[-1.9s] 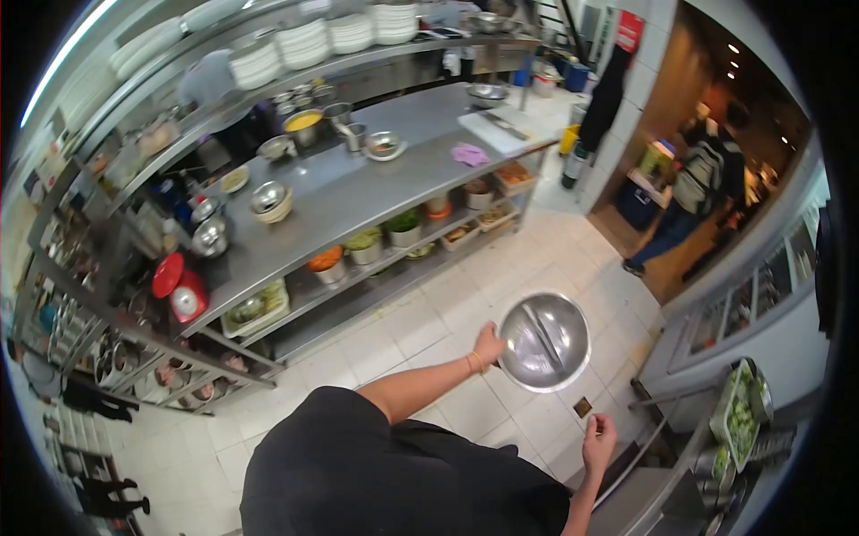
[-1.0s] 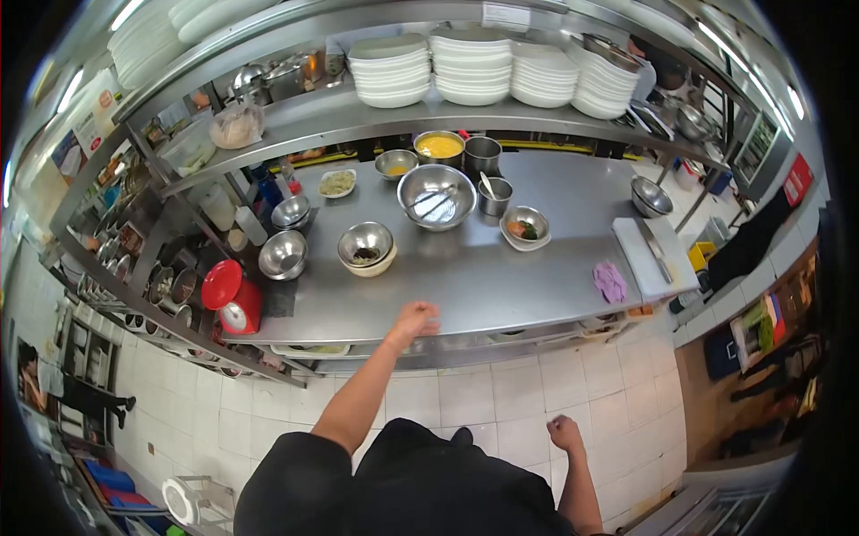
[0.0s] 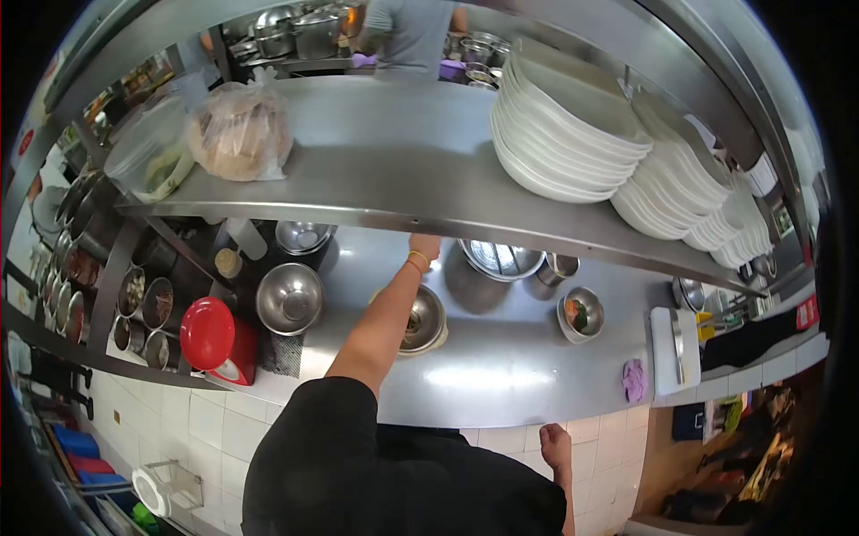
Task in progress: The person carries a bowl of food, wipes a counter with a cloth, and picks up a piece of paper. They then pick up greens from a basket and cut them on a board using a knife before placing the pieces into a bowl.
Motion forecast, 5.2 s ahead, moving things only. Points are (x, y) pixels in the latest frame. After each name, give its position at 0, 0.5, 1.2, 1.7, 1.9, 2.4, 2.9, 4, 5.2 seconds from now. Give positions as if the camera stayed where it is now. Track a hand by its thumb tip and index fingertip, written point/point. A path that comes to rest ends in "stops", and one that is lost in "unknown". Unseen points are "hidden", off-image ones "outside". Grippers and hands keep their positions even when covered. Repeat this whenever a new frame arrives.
white square dish of yellowish food: hidden hidden (370, 221) (318, 246) (292, 308) (248, 491) (163, 519) hidden hidden
left hand: (443, 234)/(437, 222) (394, 220)/(386, 212) (378, 213)/(375, 208) (343, 257)/(336, 255) (321, 308)/(317, 299) (268, 472)/(265, 457) (188, 512)/(185, 503) unknown
right hand: (542, 426)/(543, 427) (528, 433)/(529, 434) (512, 424)/(517, 422) (489, 462)/(491, 446) (473, 479)/(476, 468) outside unknown

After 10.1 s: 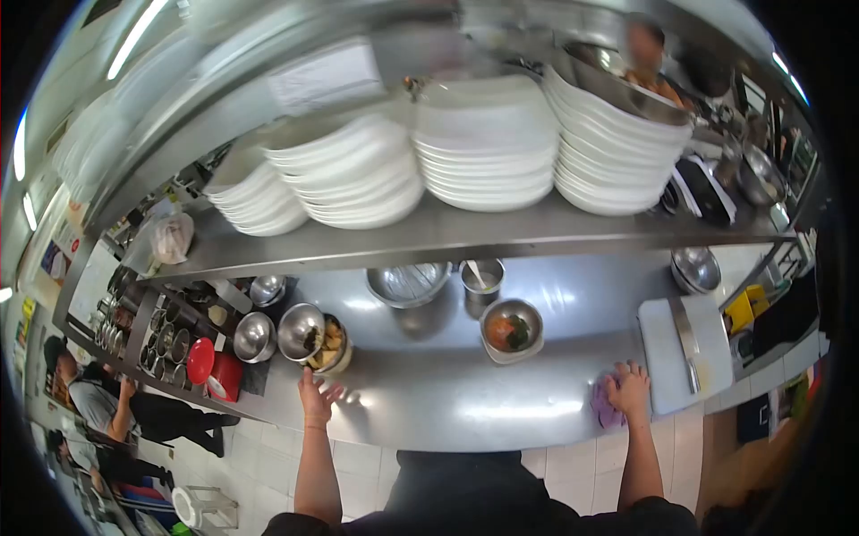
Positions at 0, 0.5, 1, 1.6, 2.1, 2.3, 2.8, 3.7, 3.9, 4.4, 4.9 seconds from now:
small steel bowl of dark and pale seasonings: (302, 332) (300, 332) (302, 332) (302, 332) (303, 332) (303, 332) (301, 332) (300, 337) (298, 343) (292, 355) (292, 352)
steel bowl of fried tofu pieces: (326, 343) (327, 345) (327, 343) (328, 346) (328, 347) (328, 347) (327, 348) (326, 352) (324, 359) (320, 372) (316, 373)
beige clay pot: (338, 359) (337, 359) (338, 357) (337, 362) (339, 362) (337, 362) (335, 363) (336, 368) (332, 373) (329, 385) (324, 390)
purple cloth: (608, 402) (601, 391) (599, 394) (596, 394) (510, 399) (494, 390) (482, 380) (466, 361) (467, 361) (462, 349) (441, 350)
left hand: (306, 367)/(309, 372) (317, 351)/(315, 349) (323, 349)/(304, 358) (326, 351)/(303, 360) (331, 356)/(304, 362) (330, 361)/(303, 366) (315, 358)/(306, 356) (316, 365)/(319, 349) (312, 372)/(317, 355) (305, 383)/(312, 366) (297, 386)/(307, 373)
right hand: (604, 376)/(611, 365) (590, 395)/(606, 372) (599, 386)/(605, 372) (581, 394)/(595, 376) (493, 407)/(500, 385) (478, 399)/(487, 376) (466, 388)/(473, 366) (451, 368)/(459, 347) (451, 366)/(459, 346) (448, 352)/(456, 333) (429, 359)/(434, 335)

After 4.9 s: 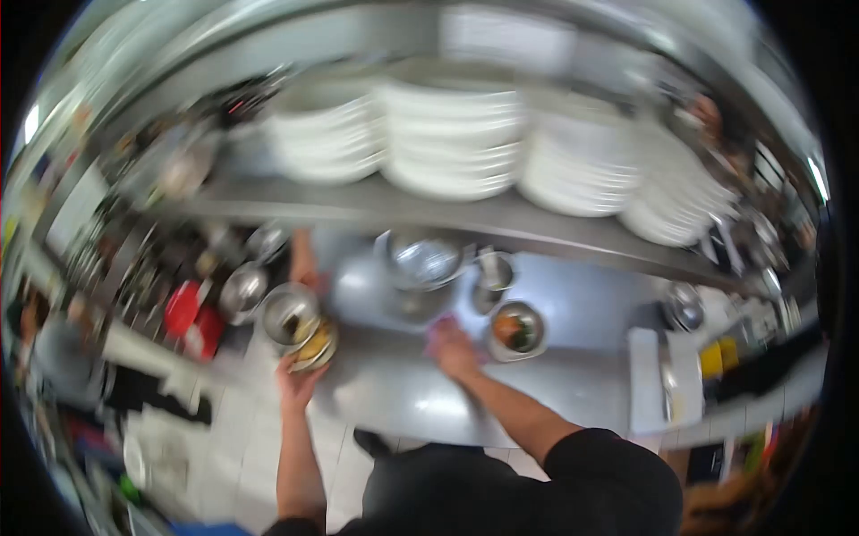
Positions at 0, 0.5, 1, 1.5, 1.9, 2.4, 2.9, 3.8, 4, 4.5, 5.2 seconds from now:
small steel bowl of dark and pale seasonings: (290, 315) (286, 305) (287, 297) (291, 287) (291, 287) (291, 287) hidden hidden hidden hidden hidden
steel bowl of fried tofu pieces: (313, 342) (312, 328) (308, 322) (309, 304) (309, 304) (309, 304) hidden hidden hidden hidden hidden
beige clay pot: (318, 360) (310, 344) (317, 340) (327, 222) stops
purple cloth: (444, 338) (445, 350) (432, 338) (368, 289) (358, 269) (348, 247) (396, 400) (597, 428) (617, 432) (605, 384) (601, 375)
left hand: (291, 353)/(302, 340) (288, 333)/(299, 322) (270, 334)/(287, 322) (268, 332)/(281, 323) (283, 291)/(292, 289) (299, 283)/(304, 281) (352, 311)/(352, 312) (554, 369)/(545, 367) (539, 358)/(534, 361) (533, 421)/(526, 430) (466, 504)/(456, 505)
right hand: (430, 345)/(439, 321) (432, 358)/(438, 334) (421, 351)/(423, 328) (362, 295)/(368, 276) (353, 257)/(355, 230) (342, 251)/(345, 239) (396, 416)/(385, 399) (594, 433)/(595, 416) (614, 440)/(615, 426) (594, 391)/(603, 373) (590, 385)/(599, 365)

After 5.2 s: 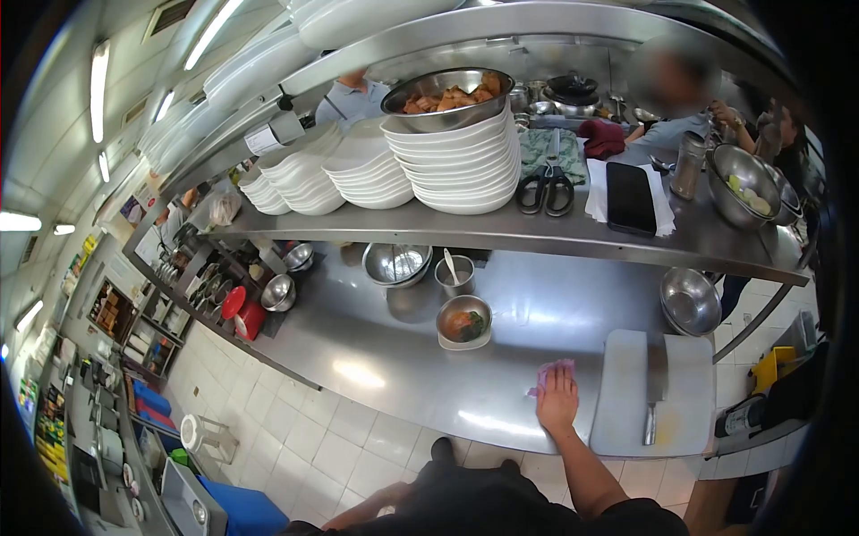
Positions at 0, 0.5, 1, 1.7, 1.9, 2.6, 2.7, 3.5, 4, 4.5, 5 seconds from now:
purple cloth: (554, 377) (553, 378) (554, 378) (550, 377) (551, 380) (505, 401) (515, 405) (462, 385) (466, 383) (586, 352) (596, 342)
white paper order slip: (262, 138) (262, 138) (263, 139) (254, 254) (231, 275) hidden hidden hidden hidden hidden hidden
left hand: (419, 489)/(416, 490) (412, 451)/(412, 449) (251, 152)/(252, 154) (251, 255)/(245, 244) (228, 275)/(223, 266) (204, 171)/(204, 166) (207, 167)/(207, 162) (212, 167)/(214, 163) (202, 187)/(204, 183) (331, 328)/(332, 326) (602, 343)/(600, 326)
right hand: (540, 386)/(552, 365) (539, 386)/(552, 365) (539, 386)/(551, 365) (537, 385)/(549, 365) (539, 385)/(550, 365) (499, 395)/(516, 398) (510, 400)/(524, 400) (447, 388)/(459, 377) (456, 399)/(460, 386) (568, 360)/(586, 345) (623, 426)/(625, 422)

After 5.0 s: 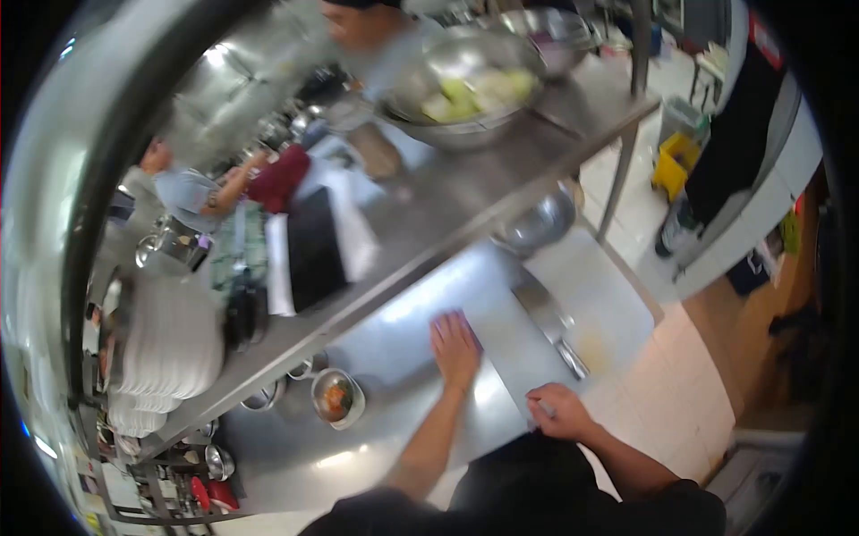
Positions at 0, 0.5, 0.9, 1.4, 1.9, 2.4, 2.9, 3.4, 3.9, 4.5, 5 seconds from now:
purple cloth: (456, 328) (472, 175) (484, 153) (396, 291) (421, 400) (412, 403) (479, 414) (491, 414) (488, 412) (482, 412) (490, 411)
small steel bowl of carrots and greens on a white dish: (336, 397) (336, 397) (336, 397) (336, 397) (336, 397) (351, 383) (362, 332) stops
left hand: (463, 324)/(450, 310) (475, 182)/(477, 171) (489, 165)/(490, 158) (410, 295)/(394, 283) (437, 405)/(417, 390) (349, 402)/(342, 394) (377, 398)/(365, 380) (380, 412)/(364, 385) stops
right hand: (531, 402)/(531, 396) (616, 451)/(615, 454) (609, 460)/(609, 466) (597, 458)/(597, 461) (579, 446)/(588, 443) (401, 415)/(400, 395) (459, 427)/(460, 408) (468, 418)/(472, 399) stops

